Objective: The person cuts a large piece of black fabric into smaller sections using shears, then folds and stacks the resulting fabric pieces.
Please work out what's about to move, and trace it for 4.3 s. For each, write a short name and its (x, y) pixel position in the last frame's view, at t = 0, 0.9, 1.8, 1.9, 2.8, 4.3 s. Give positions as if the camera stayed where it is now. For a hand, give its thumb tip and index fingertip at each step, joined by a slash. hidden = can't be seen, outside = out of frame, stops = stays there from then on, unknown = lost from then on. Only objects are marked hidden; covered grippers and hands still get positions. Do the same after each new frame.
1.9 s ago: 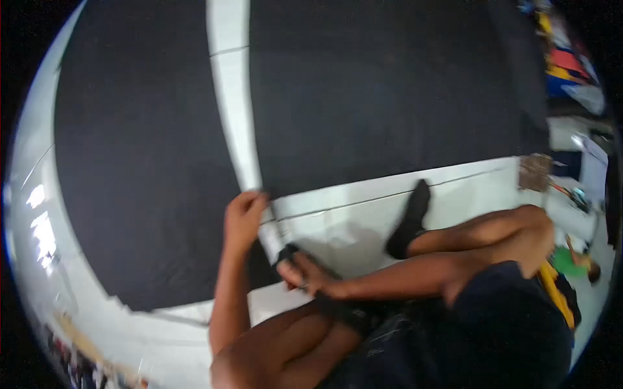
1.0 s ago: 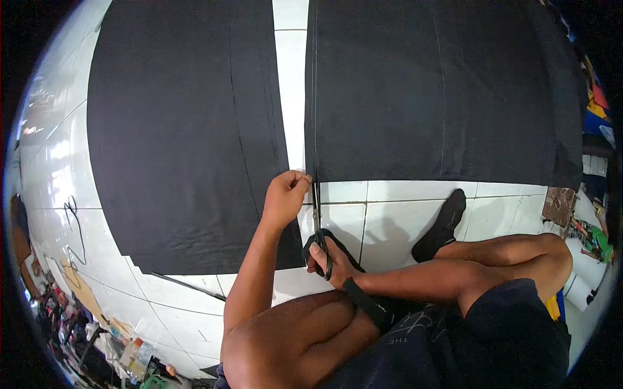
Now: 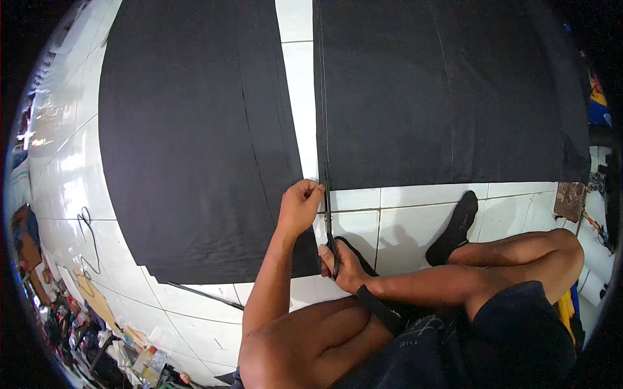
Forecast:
black-handled shears: (329, 218) (327, 179) (323, 98) (322, 89) (319, 26) outside
thin black fabric strip: hidden (319, 161) (317, 156) (317, 155) (315, 103) (314, 44)
left hand: (321, 188)/(319, 194) (316, 189)/(318, 194) (317, 190)/(317, 196) (317, 190)/(317, 196) (316, 192)/(316, 196) (311, 23)/(298, 6)
right hand: (321, 247)/(325, 258) (316, 205)/(323, 221) (308, 111)/(320, 139) (307, 101)/(318, 128) (304, 27)/(314, 51) outside

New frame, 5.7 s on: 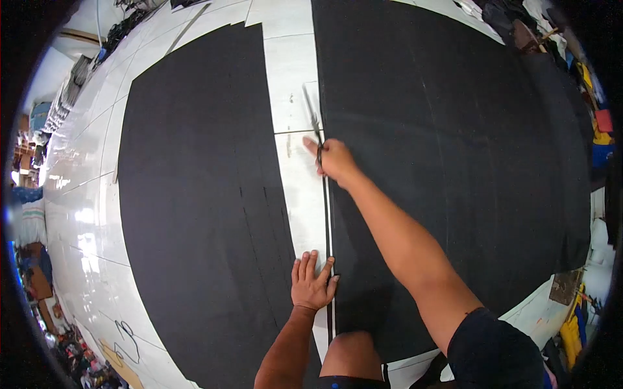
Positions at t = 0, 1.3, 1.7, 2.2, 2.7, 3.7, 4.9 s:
black-handled shears: (316, 127) (518, 300) (507, 315) (509, 316) (495, 332) (495, 322) (498, 343)
thin black fabric strip: (327, 219) (338, 321) hidden hidden hidden hidden hidden
left hand: (335, 277)/(331, 259) (319, 309)/(317, 302) outside outside/(295, 387) (460, 337)/(465, 327) (464, 334)/(464, 326) (468, 326)/(469, 322)
right hand: (304, 141)/(318, 159) (507, 317)/(502, 321) (497, 331)/(496, 333) (497, 332)/(494, 333) (487, 345)/(485, 347) (489, 336)/(487, 339) (477, 379)/(477, 377)

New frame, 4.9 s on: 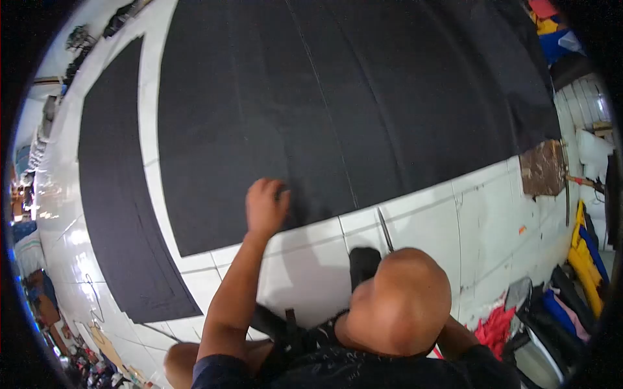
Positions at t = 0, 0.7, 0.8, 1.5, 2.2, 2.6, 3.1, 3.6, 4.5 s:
black-handled shears: (387, 238) (378, 234) (377, 236) (369, 236) (369, 231) (365, 225) (362, 216) (362, 209) (361, 207)
left hand: (283, 195)/(278, 187) (354, 214)/(355, 202) (353, 214)/(355, 205) (356, 212)/(356, 209) (355, 212)/(355, 212) (354, 213)/(355, 211) (353, 214)/(354, 211) (354, 214)/(354, 211) (355, 231)/(358, 211)
right hand: (360, 303)/(371, 304) (371, 267)/(377, 275) (369, 264)/(376, 271) (365, 257)/(371, 265) (368, 249)/(370, 260) (361, 249)/(367, 257) (358, 240)/(365, 249) (358, 231)/(365, 241) (354, 228)/(363, 238)

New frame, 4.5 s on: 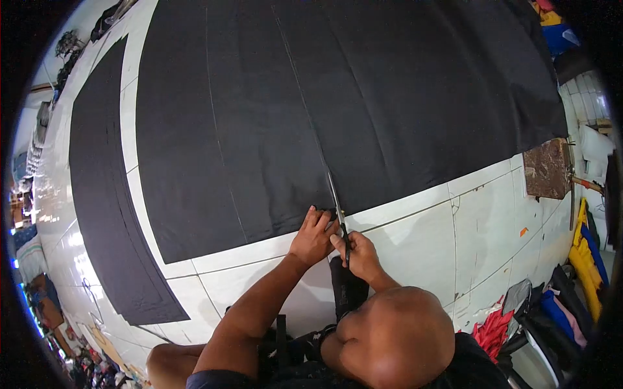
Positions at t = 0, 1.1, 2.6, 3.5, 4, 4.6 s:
black-handled shears: (341, 214) (324, 156) (294, 58) (283, 24) (282, 21) (279, 14)
left hand: (335, 240)/(339, 218) (336, 238)/(340, 218) (335, 237)/(342, 214) (334, 237)/(341, 212) (289, 72)/(273, 58) unknown
right hand: (332, 239)/(343, 248) (314, 178)/(331, 194) (281, 68)/(297, 86) (270, 30)/(284, 47) (270, 29)/(282, 44) (269, 21)/(281, 35)

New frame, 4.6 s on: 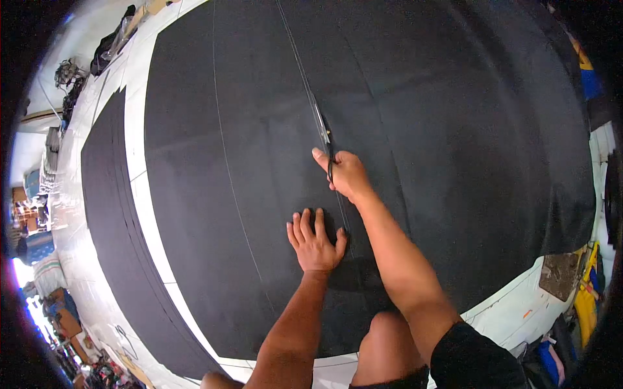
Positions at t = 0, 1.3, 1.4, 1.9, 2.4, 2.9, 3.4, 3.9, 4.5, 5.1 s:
black-handled shears: (327, 134) (302, 63) (302, 64) (299, 55) (292, 32) (280, 10) outside outside outside (396, 100)
right hand: (315, 152)/(332, 173) (289, 74)/(305, 96) (290, 77)/(309, 93) (289, 69)/(306, 82) (281, 41)/(298, 59) (270, 18)/(284, 28) (260, 3)/(274, 12) outside/(267, 2) outside (375, 108)/(394, 98)

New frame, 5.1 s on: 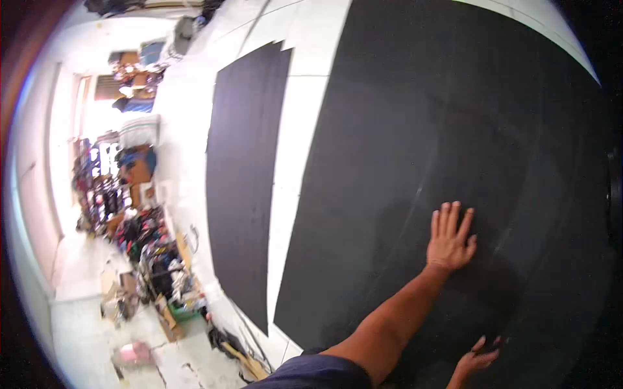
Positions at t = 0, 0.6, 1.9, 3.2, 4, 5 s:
black-handled shears: (498, 342) (484, 341) hidden hidden hidden hidden
large black fabric panel: (421, 190) (421, 190) (421, 190) (301, 348) (286, 292) (275, 276)
left hand: (471, 235)/(466, 206) (468, 249)/(457, 217) (290, 331)/(291, 323) (257, 341)/(256, 335) (240, 322)/(244, 317) (264, 346)/(267, 342)
right hand: (487, 332)/(503, 334) (468, 344)/(484, 349) outside (354, 368)/(372, 377) (300, 349)/(309, 347) (290, 333)/(299, 329)

